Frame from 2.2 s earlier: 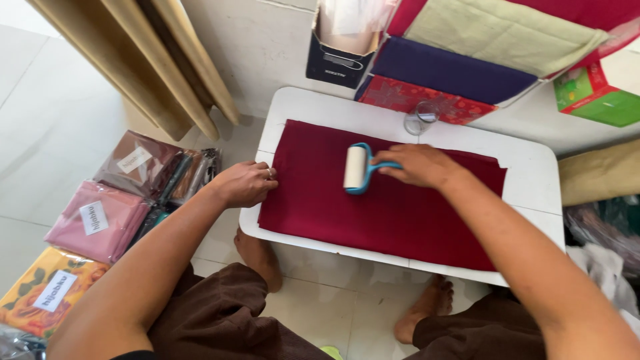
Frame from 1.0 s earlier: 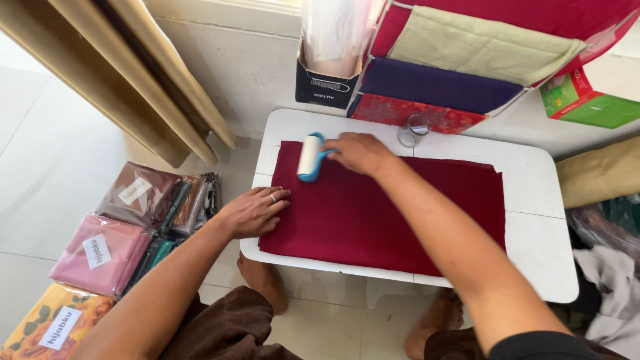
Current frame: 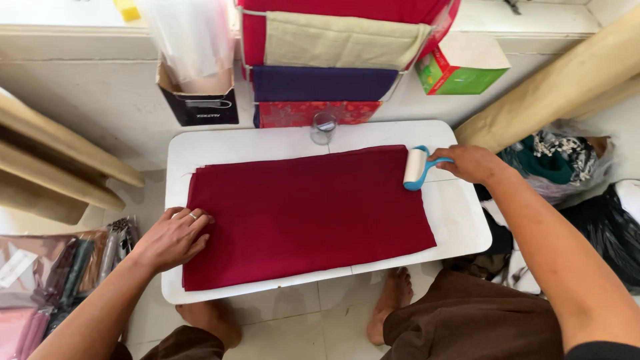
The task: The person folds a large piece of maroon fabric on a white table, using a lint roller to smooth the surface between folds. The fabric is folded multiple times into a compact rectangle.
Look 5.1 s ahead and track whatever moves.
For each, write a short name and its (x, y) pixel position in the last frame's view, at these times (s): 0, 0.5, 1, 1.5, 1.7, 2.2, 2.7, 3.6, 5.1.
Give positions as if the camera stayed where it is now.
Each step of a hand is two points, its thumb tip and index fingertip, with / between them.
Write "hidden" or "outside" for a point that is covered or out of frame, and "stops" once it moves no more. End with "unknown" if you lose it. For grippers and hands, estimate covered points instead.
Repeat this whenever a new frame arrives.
blue lint roller: (422, 166) (403, 176) (411, 196) (418, 239) (395, 244) (210, 253) (353, 218) (236, 219) (263, 192)
left hand: (208, 237)/(203, 228) (221, 232)/(218, 201) (219, 236)/(217, 198) (220, 236)/(219, 201) (217, 236)/(215, 205) (190, 228)/(205, 201) (206, 254)/(205, 211) (190, 254)/(186, 204) (203, 255)/(191, 235)
right hand: (437, 163)/(431, 161) (416, 186)/(414, 172) (430, 198)/(417, 189) (447, 243)/(427, 236) (423, 246)/(403, 241) (231, 256)/(214, 252) (372, 218)/(361, 215) (252, 218)/(240, 215) (277, 188)/(265, 186)

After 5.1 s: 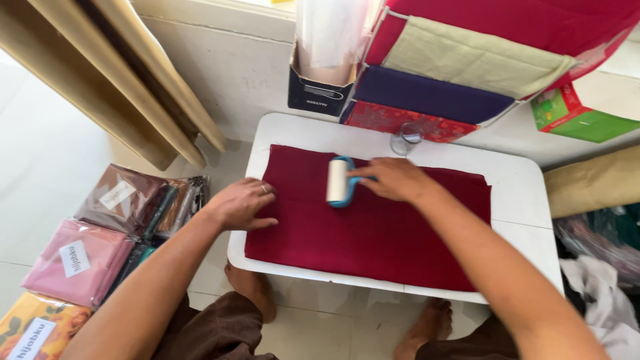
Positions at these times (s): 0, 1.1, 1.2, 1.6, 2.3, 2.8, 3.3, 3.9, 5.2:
maroon fabric: (370, 218) (370, 218) (370, 218) (370, 218) (370, 218) (367, 234) (373, 229) (361, 244) (364, 251)
blue lint roller: (346, 181) (513, 209) (546, 177) (593, 110) (597, 130) stops
left hand: (276, 223)/(269, 202) (278, 204)/(263, 201) (278, 198)/(269, 195) (283, 185)/(296, 166) (276, 179)/(296, 157) (272, 181)/(278, 167) (261, 179)/(269, 168) (230, 240)/(245, 238) (251, 219)/(250, 209)
right hand: (361, 181)/(349, 176) (547, 223)/(524, 202) (590, 198)/(569, 168) (617, 121)/(636, 99) (446, 206)/(438, 171) (454, 208)/(451, 200) (470, 197)/(464, 187) (470, 257)/(471, 259) (448, 233)/(450, 230)

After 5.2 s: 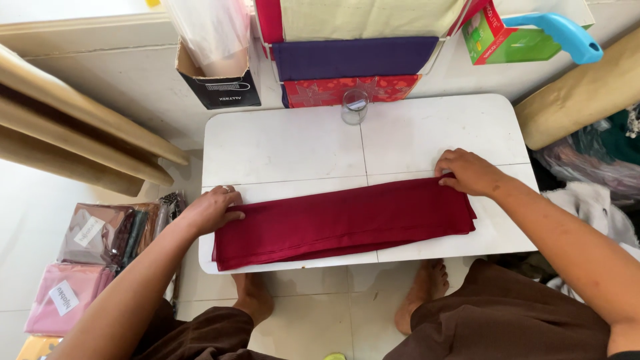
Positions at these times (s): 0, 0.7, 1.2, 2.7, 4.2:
maroon fabric: (344, 222) (352, 183) stops
blue lint roller: (550, 27) (550, 27) (550, 27) (507, 166) (280, 183)
left hand: (238, 216)/(236, 206) (276, 219)/(282, 190) (275, 224)/(283, 184) (257, 199)/(259, 177) (240, 183)/(243, 171)
right hand: (441, 183)/(443, 179) (410, 212)/(405, 175) (430, 212)/(413, 165) (530, 168)/(519, 154) (308, 189)/(295, 175)

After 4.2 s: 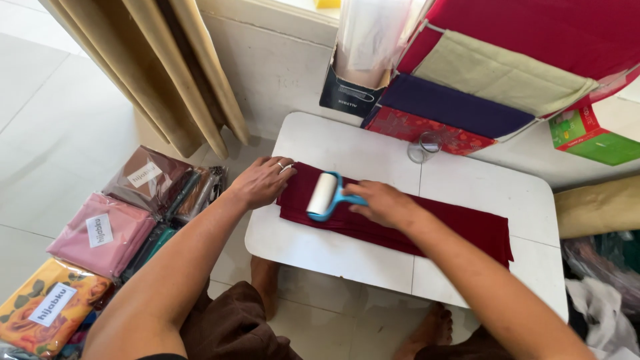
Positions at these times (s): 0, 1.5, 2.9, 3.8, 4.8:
blue lint roller: (331, 196) (303, 201) (523, 245) (532, 237) (332, 213)
left hand: (284, 183)/(290, 173) (282, 182)/(287, 181) (295, 209)/(308, 176) (305, 217)/(321, 200) (299, 208)/(311, 190)
right hand: (351, 209)/(344, 193) (321, 208)/(310, 194) (552, 260)/(538, 242) (563, 252)/(552, 238) (353, 220)/(342, 209)

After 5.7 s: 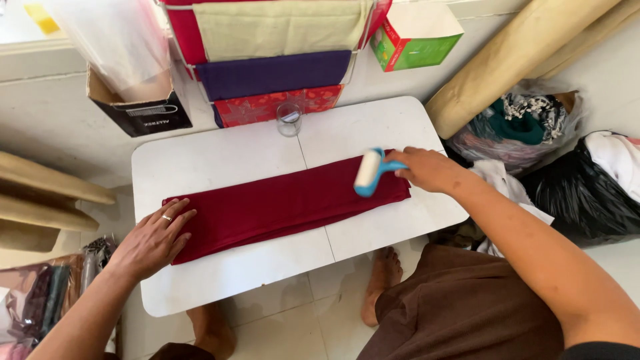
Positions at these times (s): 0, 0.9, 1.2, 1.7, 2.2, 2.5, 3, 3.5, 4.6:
maroon fabric: (285, 205) (285, 205) (285, 205) (289, 227) (279, 170) (287, 220) (286, 233) (287, 235) (289, 209)
blue lint roller: (376, 171) (430, 47) (451, 54) (451, 54) (451, 54) (451, 54) (451, 54) (451, 54) (436, 37)
left hand: (189, 236)/(194, 209) (198, 187)/(202, 162) (194, 226)/(201, 200) (178, 240)/(176, 229) (167, 237)/(160, 226) (179, 288)/(190, 270) (171, 254)/(178, 233) (173, 244)/(186, 222) (208, 249)/(213, 221)
right hand: (398, 172)/(386, 161) (448, 52)/(457, 31) (361, 155)/(358, 137) (392, 183)/(385, 174) (412, 166)/(405, 160) (407, 215)/(397, 213) (381, 193)/(372, 176) (398, 187)/(397, 171) (447, 44)/(463, 22)

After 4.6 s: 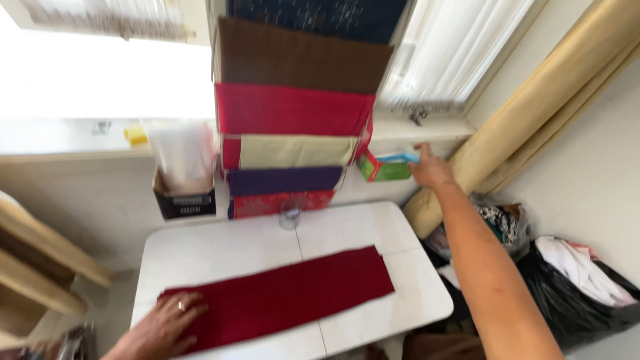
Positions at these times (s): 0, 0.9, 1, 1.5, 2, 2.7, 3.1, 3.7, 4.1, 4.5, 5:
blue lint roller: (400, 158) (394, 255) (405, 254) (340, 272) (200, 310) (266, 296) (265, 306) (188, 311) (337, 258) (398, 249) (389, 255)
left hand: (196, 338)/(206, 306) (175, 337)/(181, 298) (173, 339)/(179, 303) (177, 347)/(183, 305) (149, 316)/(162, 302) (163, 346)/(170, 315) (152, 320)/(163, 308) (167, 326)/(167, 304) (165, 343)/(169, 307) (178, 333)/(177, 300) (179, 334)/(182, 291)
right hand: (408, 163)/(418, 149) (411, 253)/(397, 246) (420, 250)/(407, 243) (356, 267)/(345, 263) (217, 307)/(201, 299) (285, 290)/(272, 285) (281, 303)/(268, 297) (210, 310)/(196, 299) (355, 252)/(340, 248) (414, 245)/(402, 238) (405, 251)/(390, 246)

